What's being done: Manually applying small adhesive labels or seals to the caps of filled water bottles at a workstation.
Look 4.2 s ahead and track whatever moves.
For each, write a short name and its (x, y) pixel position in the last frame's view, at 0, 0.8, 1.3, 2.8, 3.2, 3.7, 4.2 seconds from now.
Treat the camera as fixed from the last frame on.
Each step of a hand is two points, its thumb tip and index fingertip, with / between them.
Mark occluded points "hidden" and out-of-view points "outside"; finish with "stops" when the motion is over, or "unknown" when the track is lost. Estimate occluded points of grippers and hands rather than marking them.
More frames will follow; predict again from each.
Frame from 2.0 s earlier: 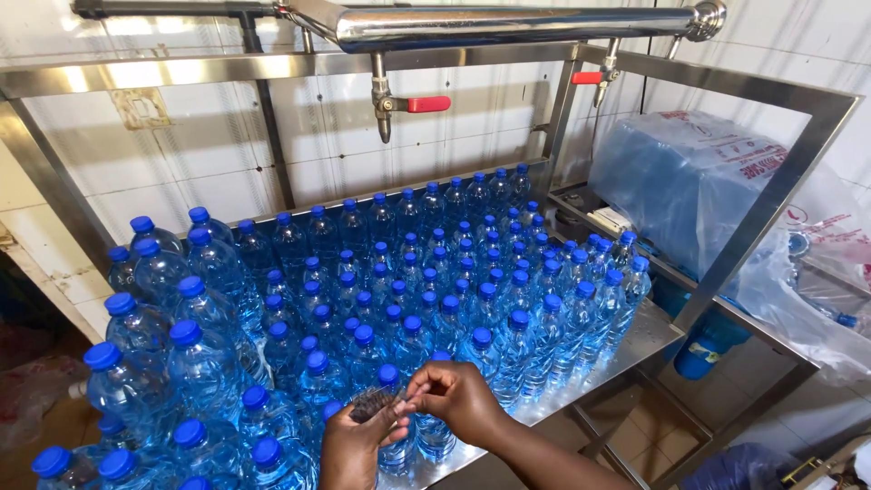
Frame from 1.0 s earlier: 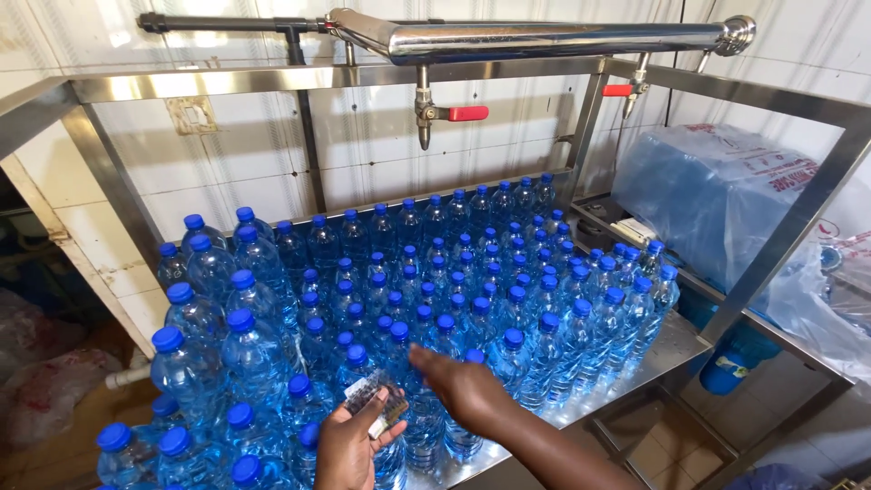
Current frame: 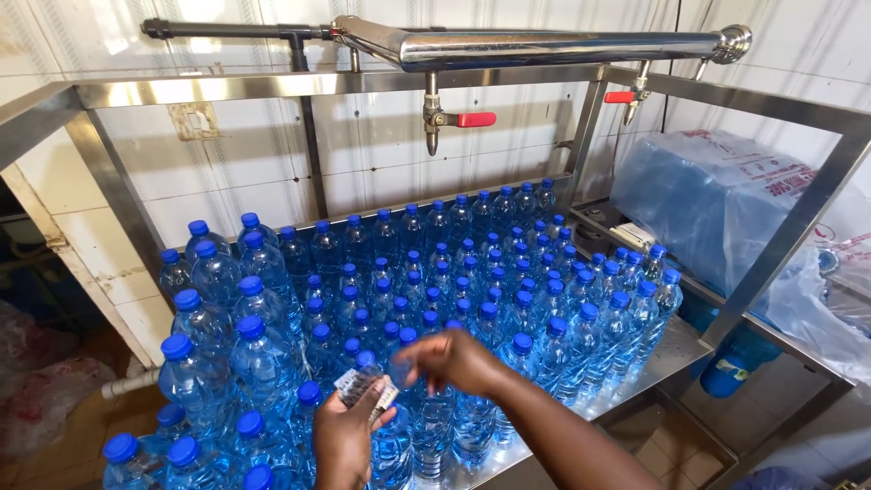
stack of small printed seals: (365, 391) (333, 390) (328, 389) (290, 414) (271, 432) (240, 441) (274, 434)
left hand: (378, 382)/(377, 377) (342, 375)/(339, 371) (349, 382)/(346, 379) (317, 404)/(315, 402) (287, 423)/(291, 420) (243, 428)/(249, 420) (302, 429)/(309, 430)
right hand: (413, 358)/(397, 359) (379, 365)/(388, 318) (359, 367)/(356, 369) (326, 393)/(318, 395) (328, 407)/(301, 415) (309, 387)/(302, 373) (300, 433)/(303, 425)

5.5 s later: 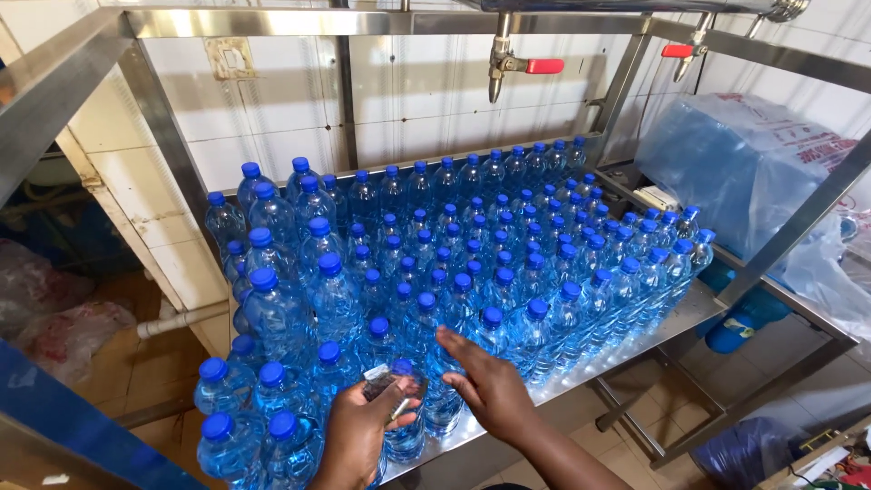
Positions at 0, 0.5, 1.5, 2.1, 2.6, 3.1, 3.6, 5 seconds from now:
stack of small printed seals: (389, 388) (383, 402) (339, 409) (344, 417) (327, 429) (309, 429) (297, 427) (319, 440)
left hand: (403, 377)/(412, 380) (405, 398)/(413, 397) (345, 391)/(358, 384) (366, 402)/(368, 402) (350, 409)/(357, 409) (332, 411)/(334, 411) (312, 408)/(318, 400) (334, 422)/(340, 423)
right hand: (441, 379)/(435, 340) (417, 399)/(424, 398) (405, 400)/(385, 359) (375, 401)/(374, 392) (358, 408)/(353, 403) (343, 407)/(343, 405) (340, 343)/(335, 340) (369, 394)/(360, 385)

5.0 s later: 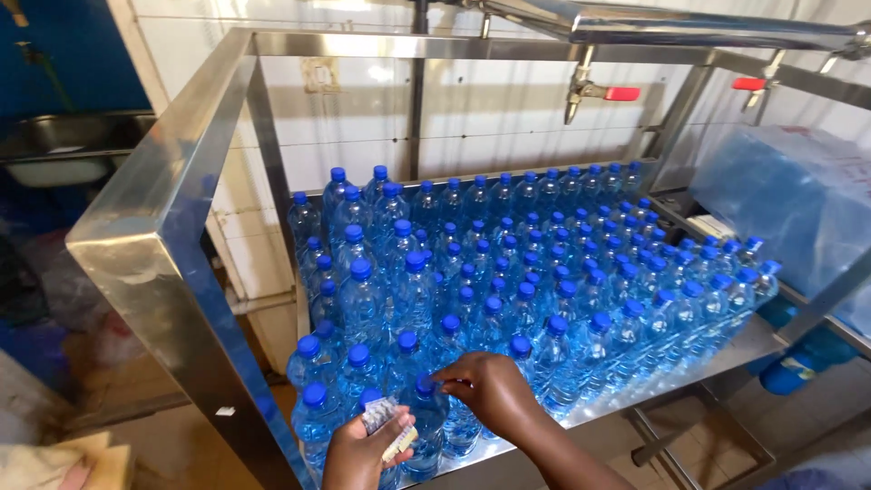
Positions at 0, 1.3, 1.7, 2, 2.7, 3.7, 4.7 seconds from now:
stack of small printed seals: (389, 425) (363, 435) (345, 438) (337, 440) (324, 445) (237, 487) (170, 378)
left hand: (405, 408)/(406, 412) (384, 421)/(387, 427) (352, 424)/(356, 424) (346, 424)/(351, 423) (357, 434)/(354, 434) (246, 484)/(263, 460) (186, 384)/(196, 383)
right hand: (439, 385)/(430, 376) (410, 422)/(385, 422) (368, 387)/(364, 380) (387, 430)/(360, 387) (358, 442)/(349, 455) (327, 424)/(302, 390) (133, 397)/(135, 393)

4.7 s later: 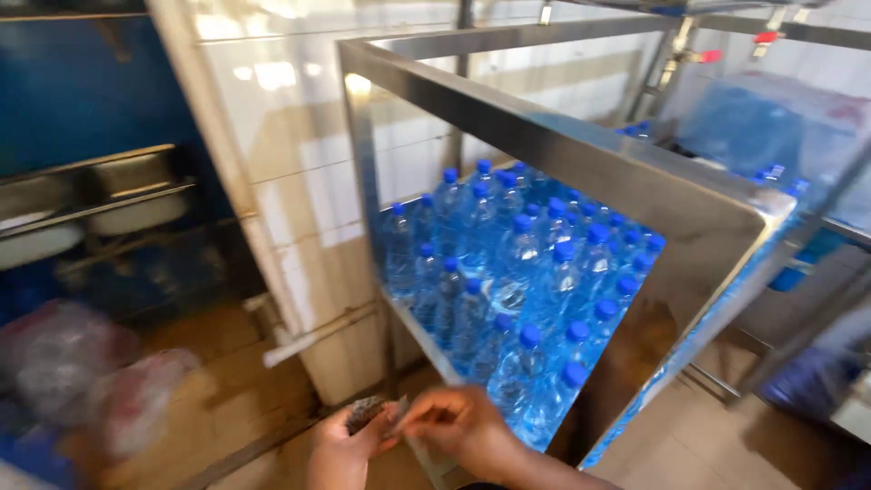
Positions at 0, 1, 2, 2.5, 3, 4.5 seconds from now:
stack of small printed seals: (366, 414) (476, 319) (484, 329) (496, 320) (502, 331) (478, 327)
left hand: (390, 414)/(389, 412) (481, 317)/(492, 329) (487, 326)/(503, 336) (500, 319)/(513, 327) (512, 337)/(518, 342) (485, 334)/(495, 339)
right hand: (404, 430)/(401, 426) (613, 347)/(604, 351) (612, 342)/(610, 341) (549, 330)/(588, 321) (514, 335)/(516, 333) (487, 331)/(486, 329)

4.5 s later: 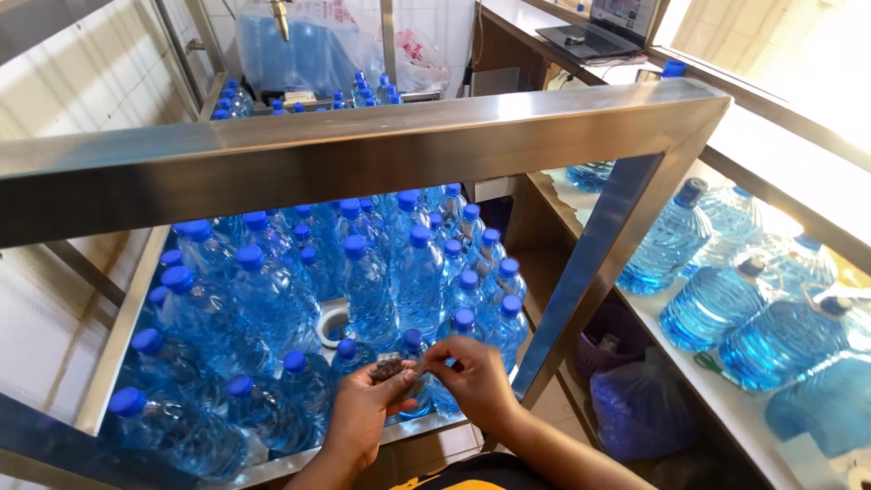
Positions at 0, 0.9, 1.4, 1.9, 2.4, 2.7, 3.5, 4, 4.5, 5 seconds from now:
stack of small printed seals: (393, 374) (341, 420) (319, 402) (314, 401) (295, 403) (279, 402) (275, 409) (286, 419) (279, 417) (265, 425)
left hand: (412, 371)/(413, 363) (343, 412)/(359, 405) (336, 394)/(341, 387) (327, 391)/(329, 388) (297, 390)/(302, 385) (293, 389)/(296, 384) (281, 397)/(289, 386) (298, 401)/(298, 394) (292, 399)/(293, 399) (269, 406)/(278, 402)
right hand: (424, 365)/(424, 365) (413, 340)/(407, 319) (339, 395)/(346, 393) (354, 381)/(335, 377) (347, 353)/(337, 326) (301, 395)/(310, 371) (284, 409)/(284, 387) (300, 394)/(303, 393) (297, 398)/(295, 405) (317, 355)/(313, 348)

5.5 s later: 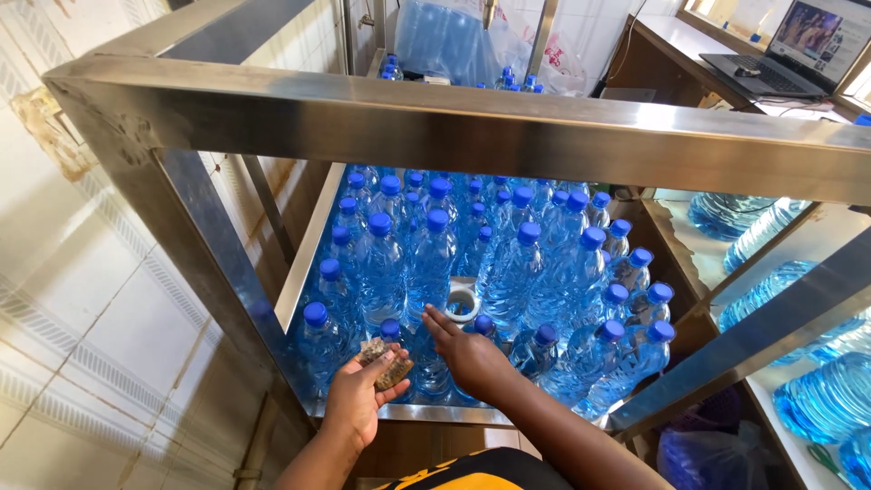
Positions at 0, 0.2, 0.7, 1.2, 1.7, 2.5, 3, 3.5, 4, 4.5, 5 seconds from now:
stack of small printed seals: (385, 363) (388, 362) (379, 371) (358, 369) (341, 366) (310, 368) (294, 368) (298, 363) (308, 362) (310, 363) (303, 355)
left hand: (390, 352)/(395, 345) (398, 353)/(400, 349) (395, 363)/(394, 359) (362, 360)/(365, 353) (347, 357)/(351, 350) (320, 359)/(322, 354) (298, 359)/(303, 351) (314, 354)/(315, 347) (325, 354)/(325, 349) (334, 372)/(342, 339) (326, 356)/(327, 342)
right hand: (439, 348)/(424, 312) (414, 352)/(413, 327) (402, 359)/(404, 358) (393, 322)/(392, 318) (365, 355)/(369, 331) (346, 326)/(330, 322) (315, 318)/(304, 291) (325, 349)/(323, 350) (339, 344)/(335, 334) (330, 361)/(341, 354) (323, 373)/(324, 356)

